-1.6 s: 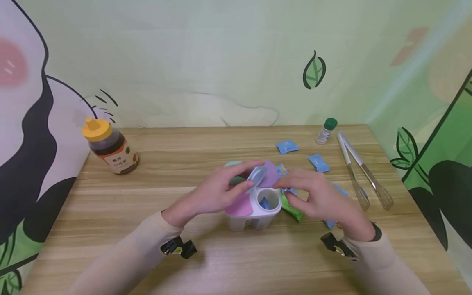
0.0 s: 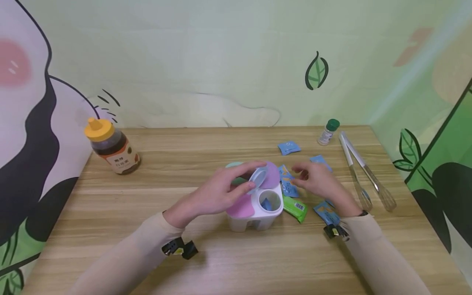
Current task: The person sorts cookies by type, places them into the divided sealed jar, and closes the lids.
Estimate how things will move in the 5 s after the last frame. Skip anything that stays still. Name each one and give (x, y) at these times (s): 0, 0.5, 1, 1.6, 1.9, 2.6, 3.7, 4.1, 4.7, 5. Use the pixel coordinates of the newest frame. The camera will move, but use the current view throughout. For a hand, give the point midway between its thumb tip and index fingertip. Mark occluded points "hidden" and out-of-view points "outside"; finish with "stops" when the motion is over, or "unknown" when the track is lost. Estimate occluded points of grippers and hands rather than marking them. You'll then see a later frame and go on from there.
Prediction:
blue and orange cookie packet: (290, 188) (290, 188) (289, 188) (290, 188) (290, 187) (292, 186) (294, 180) (292, 185) (279, 192) (274, 196)
right hand: (285, 173) (283, 177) (282, 178) (282, 180) (284, 179) (283, 181) (290, 176) (286, 179) (277, 184) (273, 187)

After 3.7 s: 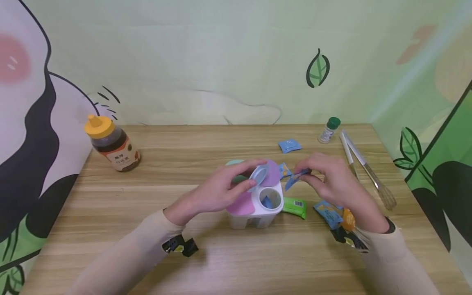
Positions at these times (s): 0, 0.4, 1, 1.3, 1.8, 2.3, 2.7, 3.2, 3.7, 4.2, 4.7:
blue and orange cookie packet: (295, 179) (292, 183) (279, 190) (275, 194) (271, 197) (271, 199) (271, 199) (270, 200) (267, 202) (270, 202) (270, 204)
right hand: (290, 174) (287, 177) (277, 183) (273, 185) (268, 190) (268, 190) (267, 190) (266, 192) (267, 200) (271, 193) (275, 173)

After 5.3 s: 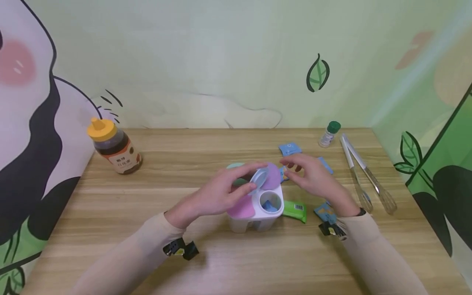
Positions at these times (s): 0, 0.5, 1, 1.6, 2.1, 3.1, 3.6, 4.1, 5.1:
right hand: (276, 166) (277, 167) (276, 170) (275, 171) (275, 173) (274, 178) (277, 175) (282, 172) (290, 174)

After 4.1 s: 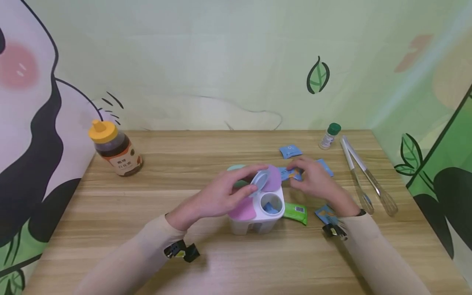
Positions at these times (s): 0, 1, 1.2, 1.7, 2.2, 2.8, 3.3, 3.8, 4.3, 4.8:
blue and orange cookie packet: (290, 175) (299, 176) (298, 175) (296, 178) (286, 186) (279, 197) (277, 203) (274, 203) (271, 204) (269, 205)
right hand: (283, 174) (291, 176) (292, 172) (289, 174) (281, 183) (275, 194) (273, 198) (271, 199) (268, 201) (267, 200)

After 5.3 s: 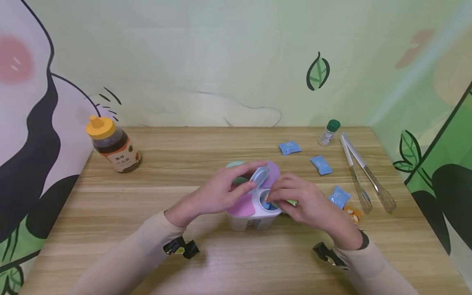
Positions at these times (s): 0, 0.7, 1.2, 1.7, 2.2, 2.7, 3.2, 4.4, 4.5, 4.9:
right hand: (265, 198) (265, 201) (272, 195) (285, 180) (293, 179) (297, 183) (301, 189) (308, 204) stops

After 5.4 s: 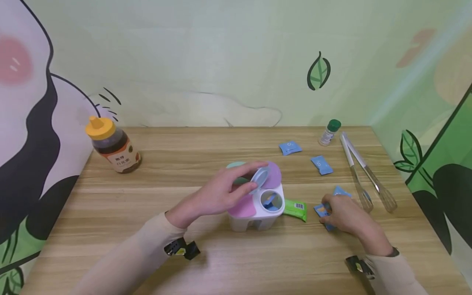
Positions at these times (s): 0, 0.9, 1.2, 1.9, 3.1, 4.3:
blue and orange cookie packet: (324, 215) (322, 214) (321, 209) (317, 199) (307, 191) (287, 191)
right hand: (311, 208) (309, 206) (308, 201) (303, 195) (296, 187) (281, 184)

